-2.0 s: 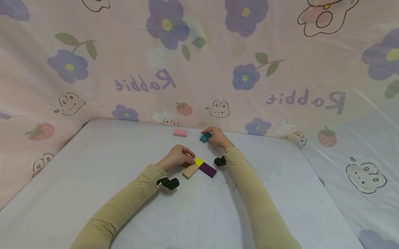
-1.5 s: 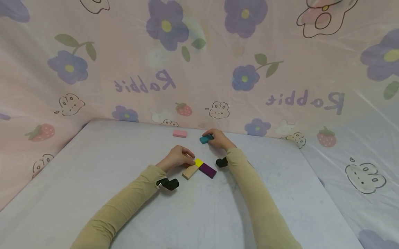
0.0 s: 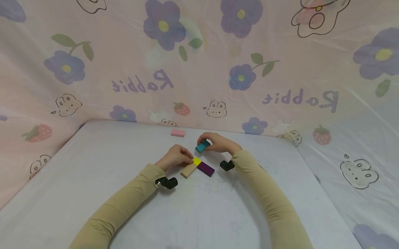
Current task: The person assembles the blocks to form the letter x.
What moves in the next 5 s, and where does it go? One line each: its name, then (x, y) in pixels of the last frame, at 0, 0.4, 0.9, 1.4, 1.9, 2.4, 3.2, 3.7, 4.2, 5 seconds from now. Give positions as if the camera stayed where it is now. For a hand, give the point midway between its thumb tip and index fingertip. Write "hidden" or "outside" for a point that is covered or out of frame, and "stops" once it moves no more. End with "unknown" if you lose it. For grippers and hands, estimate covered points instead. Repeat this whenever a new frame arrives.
teal rectangular block: (203, 147) (203, 150) (204, 153) stops
right hand: (203, 148) (203, 152) (204, 154) (204, 157) (203, 157) (203, 156) (204, 151) (205, 155) (205, 161) (205, 161)

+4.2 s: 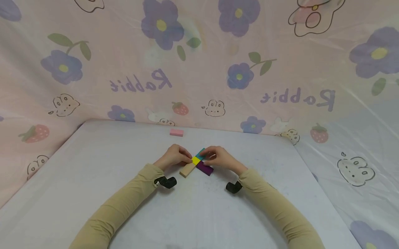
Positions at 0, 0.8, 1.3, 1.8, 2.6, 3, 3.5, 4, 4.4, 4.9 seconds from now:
left hand: (193, 160) (193, 160) (193, 160) (193, 160) (191, 154) (183, 139) (179, 134) (175, 131) stops

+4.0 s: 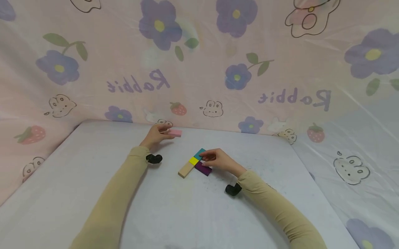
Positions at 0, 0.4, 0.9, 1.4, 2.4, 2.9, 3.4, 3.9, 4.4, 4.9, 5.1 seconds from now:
pink rectangular block: (175, 133) (175, 133) (175, 133) (175, 132) (179, 137) (181, 142) (182, 150) (184, 153) stops
left hand: (174, 132) (173, 132) (173, 132) (173, 132) (178, 136) (180, 142) (182, 149) (183, 152) stops

